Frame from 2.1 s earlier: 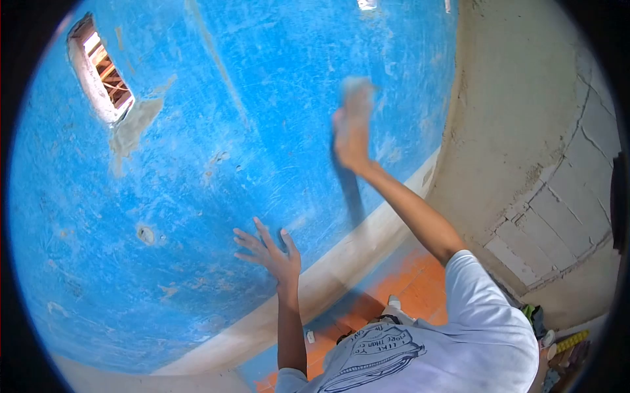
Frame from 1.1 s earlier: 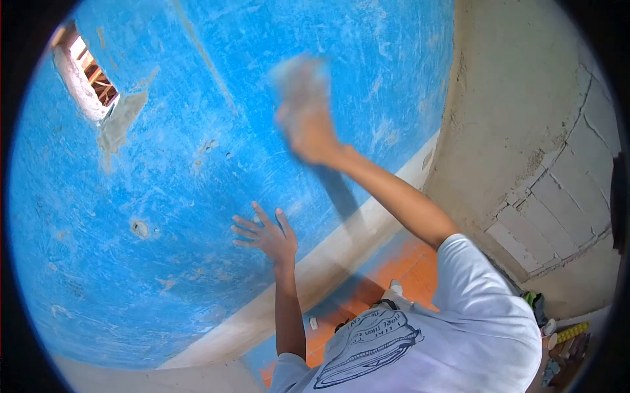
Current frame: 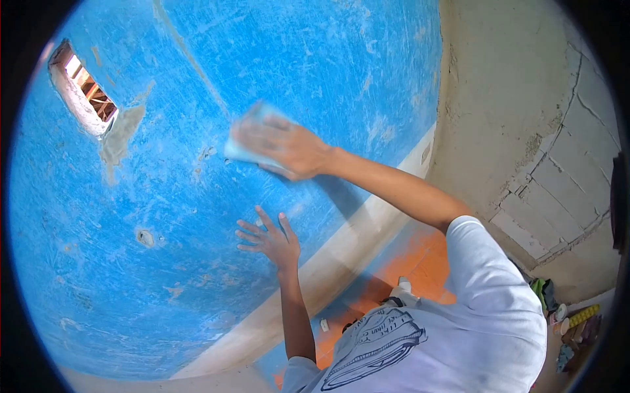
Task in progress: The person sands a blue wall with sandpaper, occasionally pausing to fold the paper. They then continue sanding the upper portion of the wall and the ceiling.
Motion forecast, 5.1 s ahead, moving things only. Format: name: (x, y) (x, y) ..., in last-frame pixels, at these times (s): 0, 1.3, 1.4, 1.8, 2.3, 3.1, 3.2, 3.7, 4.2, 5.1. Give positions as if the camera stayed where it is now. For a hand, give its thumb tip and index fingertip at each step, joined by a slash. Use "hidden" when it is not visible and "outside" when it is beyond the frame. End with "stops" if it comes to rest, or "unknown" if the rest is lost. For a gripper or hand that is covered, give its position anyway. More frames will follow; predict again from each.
light blue sandpaper sheet: (260, 136) (309, 70) (250, 161) (269, 155) (337, 70) (337, 65) (283, 102) (286, 173) (339, 207) (429, 228)
left hand: (282, 216)/(254, 207) (283, 216)/(256, 207) (284, 216)/(257, 207) (285, 217)/(258, 207) (286, 218)/(259, 207) (282, 225)/(264, 211) (281, 227)/(264, 213) (286, 228)/(264, 216) (345, 238)/(323, 223) (435, 227)/(418, 227)
right hand: (265, 168)/(242, 141) (282, 92)/(280, 67) (256, 171)/(236, 148) (277, 182)/(254, 161) (299, 98)/(301, 67) (287, 83)/(297, 53) (268, 135)/(256, 107) (299, 195)/(273, 186) (349, 217)/(336, 203) (435, 222)/(427, 218)

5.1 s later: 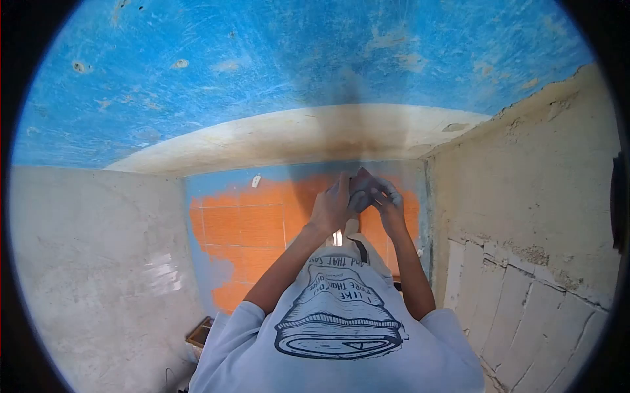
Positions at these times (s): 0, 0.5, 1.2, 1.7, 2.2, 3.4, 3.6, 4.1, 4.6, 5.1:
light blue sandpaper sheet: (361, 190) (313, 164) (298, 108) outside outside outside hidden outside outside hidden
left hand: (363, 197)/(348, 178) (320, 171)/(305, 142) (303, 118)/(291, 113) outside outside outside unknown
right hand: (375, 191)/(374, 178) (344, 166)/(352, 147) (400, 111)/(413, 85) (444, 71)/(466, 52) (451, 76)/(469, 59) (392, 60)/(426, 44) (392, 57)/(423, 45) (383, 61)/(420, 42) (389, 61)/(426, 45) (401, 67)/(435, 51)

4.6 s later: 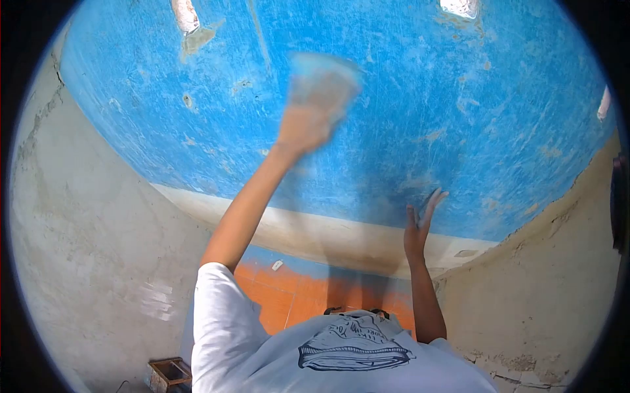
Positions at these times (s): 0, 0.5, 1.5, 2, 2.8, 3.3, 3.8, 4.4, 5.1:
light blue sandpaper sheet: (325, 78) (232, 53) (300, 85) (414, 132) (324, 117) (384, 123) (324, 106) (277, 137) (248, 156)
left hand: (337, 108)/(341, 76) (279, 56)/(251, 37) (361, 95)/(334, 69) (414, 143)/(408, 113) (363, 114)/(330, 101) (402, 143)/(386, 114) (367, 119)/(344, 98) (317, 124)/(294, 111) (273, 149)/(254, 148)
right hand: (413, 202)/(444, 189) (421, 207)/(449, 194) (464, 214)/(482, 206) (458, 217)/(477, 209) (454, 217)/(478, 209) (461, 218)/(479, 210) (455, 220)/(472, 210) (441, 214)/(462, 203) (407, 209)/(430, 199)

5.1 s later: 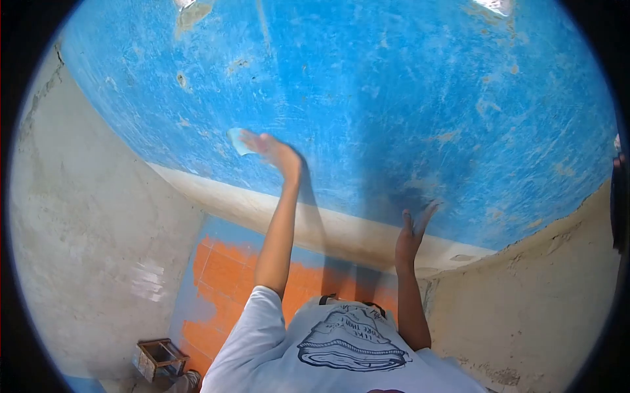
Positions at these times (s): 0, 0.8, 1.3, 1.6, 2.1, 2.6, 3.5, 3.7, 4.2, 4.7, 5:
light blue sandpaper sheet: (242, 141) (271, 135) (228, 137) (254, 133) (249, 127) (252, 114) (349, 123) (340, 107) (342, 118) (405, 133) (390, 144)
left hand: (269, 136)/(250, 132) (297, 149)/(285, 129) (256, 146)/(240, 135) (276, 147)/(258, 132) (278, 138)/(263, 123) (283, 122)/(262, 104) (357, 135)/(343, 111) (375, 137)/(360, 109) (383, 142)/(369, 119) (427, 172)/(417, 146) (435, 169)/(424, 144)
right hand: (408, 210)/(434, 202) (376, 191)/(411, 191) (374, 193)/(410, 192) (375, 194)/(411, 190) (376, 198)/(411, 193) (423, 211)/(452, 211) (459, 207)/(488, 204) (461, 211)/(491, 207) (471, 227)/(497, 217) stops

